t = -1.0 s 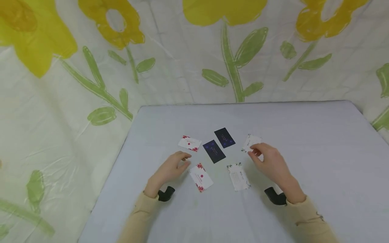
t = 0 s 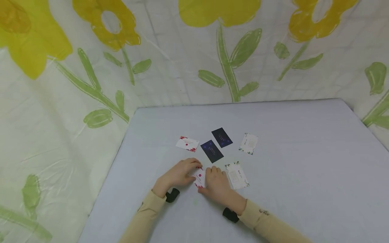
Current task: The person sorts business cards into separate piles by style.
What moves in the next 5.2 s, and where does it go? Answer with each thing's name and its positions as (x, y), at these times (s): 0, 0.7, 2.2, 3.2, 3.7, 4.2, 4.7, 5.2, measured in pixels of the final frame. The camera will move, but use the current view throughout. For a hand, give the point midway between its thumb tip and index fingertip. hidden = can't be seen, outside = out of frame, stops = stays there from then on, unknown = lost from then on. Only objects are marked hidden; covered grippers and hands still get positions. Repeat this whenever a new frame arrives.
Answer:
white business card with red flowers: (199, 178) (196, 177) (189, 161) stops
white business card with red flowers: (187, 144) (187, 144) (187, 144) (187, 144) (187, 145) (187, 145) (185, 145) (187, 156)
left hand: (196, 172) (188, 171) (180, 158) (178, 140) (181, 141) (181, 142) (177, 141) (178, 152)
right hand: (200, 183) (201, 174) (195, 157) (194, 140) (191, 147) (191, 146) (188, 141) (192, 151)

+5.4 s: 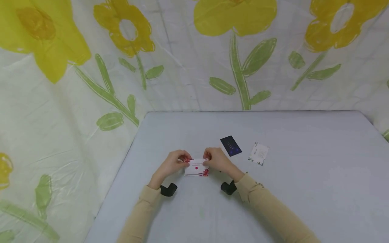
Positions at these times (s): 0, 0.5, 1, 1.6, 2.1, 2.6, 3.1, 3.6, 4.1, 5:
white business card with red flowers: (197, 167) (196, 168) (197, 168) (214, 167) stops
dark navy business card: (222, 158) (222, 158) (222, 158) (222, 158) (221, 160) (221, 159) (220, 158) (227, 160) (226, 165) (227, 165)
left hand: (187, 162) (188, 164) (188, 165) (192, 159) (216, 151) (218, 154) (215, 153) (217, 155) (217, 160) (218, 161)
right hand: (201, 162) (202, 164) (202, 166) (212, 150) (226, 160) (222, 165) (224, 160) (233, 155) (232, 160) (232, 161)

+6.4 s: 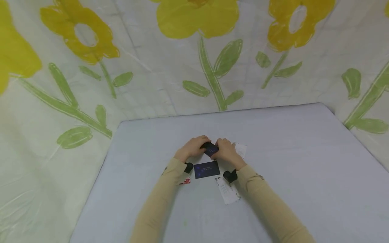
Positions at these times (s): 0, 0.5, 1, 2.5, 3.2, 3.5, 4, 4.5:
dark navy business card: (210, 148) (206, 150) (205, 159) (206, 170) (206, 176) stops
white business card with green leaves: (241, 151) (241, 151) (241, 151) (241, 151) (241, 151) (239, 156) (240, 153) (236, 158)
left hand: (206, 145) (199, 144) (195, 154) (197, 166) (225, 157) (234, 158) (234, 152) (225, 151)
right hand: (211, 153) (210, 148) (209, 152) (209, 164) (235, 146) (237, 148) (240, 146) (239, 151)

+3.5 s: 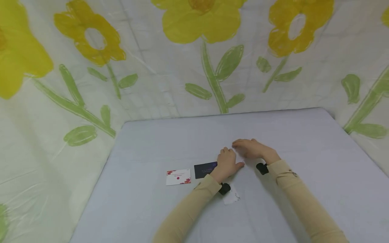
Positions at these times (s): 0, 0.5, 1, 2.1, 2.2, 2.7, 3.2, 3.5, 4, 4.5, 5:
white business card with green leaves: (231, 194) (231, 194) (231, 194) (231, 194) (231, 194) (231, 194) (227, 190) (230, 190) (235, 187) (238, 168) (235, 159)
left hand: (235, 159) (234, 154) (226, 152) (225, 157) (225, 157) (227, 162) (225, 182) (227, 183) (229, 182) (228, 163) (225, 154)
right hand: (237, 150) (240, 147) (239, 152) (239, 156) (239, 157) (236, 173) (228, 196) (232, 197) (238, 191) (244, 165) (242, 153)

